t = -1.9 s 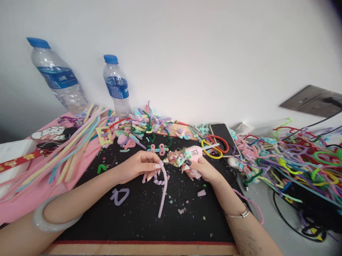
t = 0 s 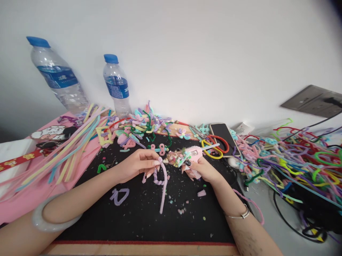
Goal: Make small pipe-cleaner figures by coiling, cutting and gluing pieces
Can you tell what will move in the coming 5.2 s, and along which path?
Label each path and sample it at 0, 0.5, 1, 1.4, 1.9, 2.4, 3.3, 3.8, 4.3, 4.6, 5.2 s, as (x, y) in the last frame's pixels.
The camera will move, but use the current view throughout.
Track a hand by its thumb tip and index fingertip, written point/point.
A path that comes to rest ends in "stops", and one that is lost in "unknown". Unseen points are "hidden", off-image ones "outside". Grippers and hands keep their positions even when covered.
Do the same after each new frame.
light purple pipe cleaner with coiled end: (166, 179) (166, 180) (166, 183) (166, 182) (165, 180) (170, 175) (180, 181) (180, 183) (188, 177) (188, 175) (189, 172)
pink hot glue gun: (190, 154) (191, 154) (190, 154) (194, 150) (187, 147) stops
right hand: (188, 163)/(184, 168) (188, 162)/(185, 168) (188, 162)/(184, 168) (188, 156)/(188, 158) (196, 155)/(192, 142) (164, 175)/(171, 168) (175, 164)/(172, 173) (174, 168)/(171, 176) (177, 166)/(177, 175) (178, 164)/(178, 173) (182, 162)/(180, 171)

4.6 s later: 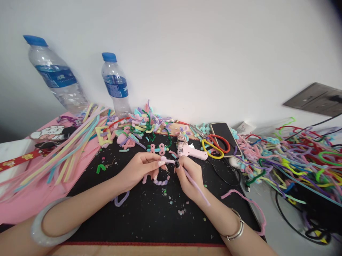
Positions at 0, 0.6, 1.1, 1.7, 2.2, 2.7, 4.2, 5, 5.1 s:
left hand: (164, 161)/(165, 167) (163, 160)/(164, 165) (163, 158)/(163, 163) (163, 158)/(163, 166) (164, 161)/(167, 162) (165, 165)/(167, 162) (159, 154)/(149, 166) (167, 169)/(169, 167) (167, 169)/(171, 166)

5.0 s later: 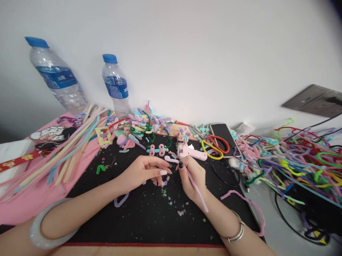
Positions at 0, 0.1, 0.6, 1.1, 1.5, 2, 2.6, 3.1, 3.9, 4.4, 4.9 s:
light purple pipe cleaner with coiled end: (189, 176) (188, 177) (185, 181) (187, 181) (189, 183) (182, 190) (187, 182) (186, 178) (184, 180) (189, 175) (189, 175)
left hand: (167, 169)/(169, 167) (167, 170)/(171, 167) (163, 163)/(164, 166) (163, 166)/(162, 171) (165, 181)/(163, 186) (165, 199)/(161, 202) (167, 182)/(169, 180) (165, 162)/(165, 173) (167, 173)/(160, 182) (159, 157)/(164, 167) (160, 159)/(149, 172)
right hand: (182, 165)/(178, 172) (181, 167)/(177, 173) (177, 169)/(174, 177) (176, 171)/(175, 179) (176, 173)/(178, 184) (167, 183)/(170, 192) (176, 171)/(174, 178) (177, 166)/(174, 171) (173, 171)/(173, 178) (179, 165)/(175, 171) (180, 164)/(176, 170)

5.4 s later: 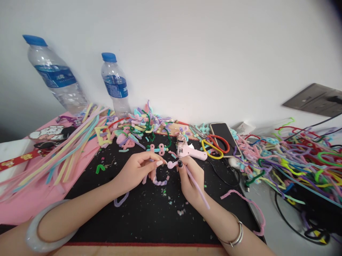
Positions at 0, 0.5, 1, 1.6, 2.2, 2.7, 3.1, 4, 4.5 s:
left hand: (162, 161)/(163, 165) (162, 167)/(154, 171) (158, 156)/(157, 162) (160, 160)/(155, 167) (160, 161)/(152, 165) (160, 156)/(164, 157) (158, 155)/(165, 154) (156, 152)/(155, 160) (155, 154)/(151, 161)

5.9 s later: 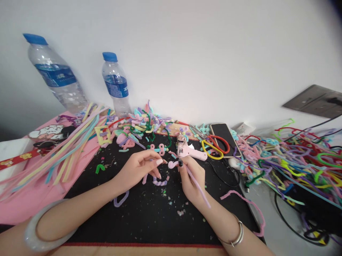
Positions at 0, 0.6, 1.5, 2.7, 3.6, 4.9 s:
light purple pipe cleaner with coiled end: (190, 174) (185, 175) (171, 144) (158, 127) (162, 127) (169, 137)
scissors with red and yellow handles: (211, 144) (211, 144) (207, 142) (187, 153) (176, 162) (174, 167)
left hand: (162, 159)/(163, 163) (165, 168)/(165, 170) (155, 149)/(155, 153) (145, 139)/(144, 140) (147, 142)/(146, 142) (152, 148)/(153, 150)
right hand: (182, 164)/(177, 169) (176, 167)/(172, 171) (215, 149)/(215, 139) (190, 161)/(195, 156) (175, 169)/(184, 168) (170, 172)/(181, 172)

